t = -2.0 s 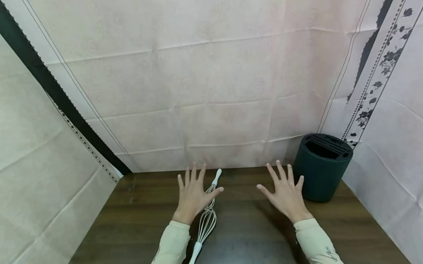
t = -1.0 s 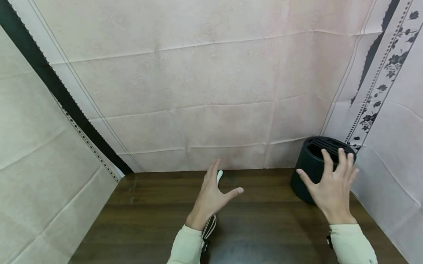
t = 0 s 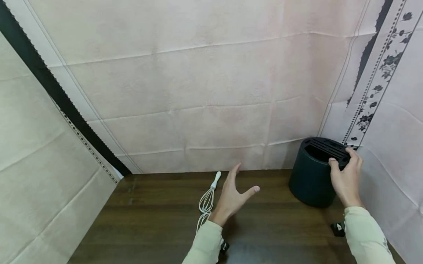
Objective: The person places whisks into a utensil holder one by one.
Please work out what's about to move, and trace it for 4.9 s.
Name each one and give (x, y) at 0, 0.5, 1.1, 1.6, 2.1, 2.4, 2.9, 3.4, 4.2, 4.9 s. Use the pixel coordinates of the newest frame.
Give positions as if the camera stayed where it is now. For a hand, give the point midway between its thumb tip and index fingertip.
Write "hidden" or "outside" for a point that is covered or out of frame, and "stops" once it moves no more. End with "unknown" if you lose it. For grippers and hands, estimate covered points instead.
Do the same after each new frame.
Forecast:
dark green utensil holder: (319, 172) (311, 175) (302, 186) (294, 191) (281, 196) (270, 194) (255, 190) (248, 187) stops
left hand: (249, 174) (260, 174) (281, 175) (275, 168) (262, 168) (253, 167) (244, 170) (236, 169) (203, 186) (205, 196)
right hand: (339, 152) (333, 153) (320, 160) (312, 165) (298, 167) (285, 165) (270, 159) (259, 160) (260, 164) (260, 165)

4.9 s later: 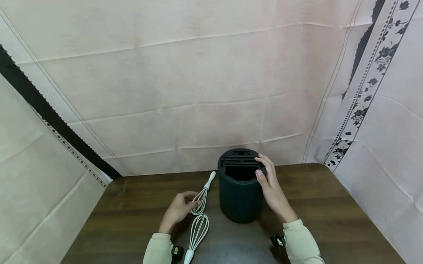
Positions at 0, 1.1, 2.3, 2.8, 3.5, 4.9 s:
smaller white whisk: (204, 191) (184, 193) (177, 206) (182, 197) (193, 188) (182, 193)
left hand: (198, 198) (168, 193) (160, 202) (173, 189) (188, 182) (179, 189)

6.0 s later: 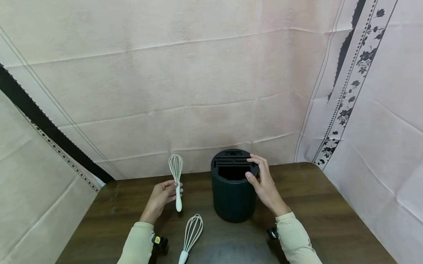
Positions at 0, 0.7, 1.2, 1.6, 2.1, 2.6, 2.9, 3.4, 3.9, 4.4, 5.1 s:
smaller white whisk: (178, 183) (184, 173) (188, 169) (188, 164) (192, 159) (196, 155) (200, 154) (208, 149) (219, 146) (221, 143) (223, 149)
left hand: (177, 182) (183, 173) (187, 169) (187, 166) (193, 160) (197, 155) (200, 152) (208, 147) (219, 145) (223, 141) (224, 148)

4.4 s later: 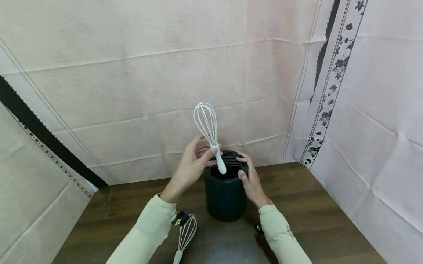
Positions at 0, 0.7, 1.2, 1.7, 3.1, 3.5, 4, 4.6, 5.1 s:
smaller white whisk: (213, 142) (214, 149) (217, 158) (219, 165) (222, 168) (222, 168) (221, 168) (221, 168) (224, 171)
left hand: (215, 141) (216, 148) (217, 154) (220, 150) (225, 162) (226, 162) (226, 162) (224, 161) (197, 172)

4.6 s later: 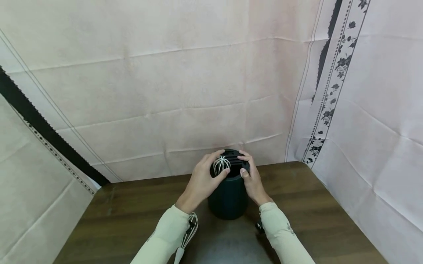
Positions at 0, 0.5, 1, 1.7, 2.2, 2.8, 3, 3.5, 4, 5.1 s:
larger white whisk: (185, 241) (185, 241) (185, 241) (185, 241) (184, 239) (186, 240) (186, 236) (187, 226) (192, 218) (205, 191)
left hand: (225, 160) (198, 170) (176, 191) (181, 221) (188, 228) (188, 233) (188, 233) (189, 219) (194, 205) (208, 181)

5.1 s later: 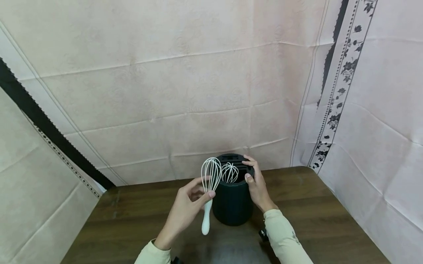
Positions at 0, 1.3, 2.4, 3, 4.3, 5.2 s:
larger white whisk: (209, 196) (223, 185) (228, 178) (228, 172) (228, 150) (233, 152)
left hand: (212, 185) (223, 170) (230, 165) (230, 160) (228, 140) (231, 144)

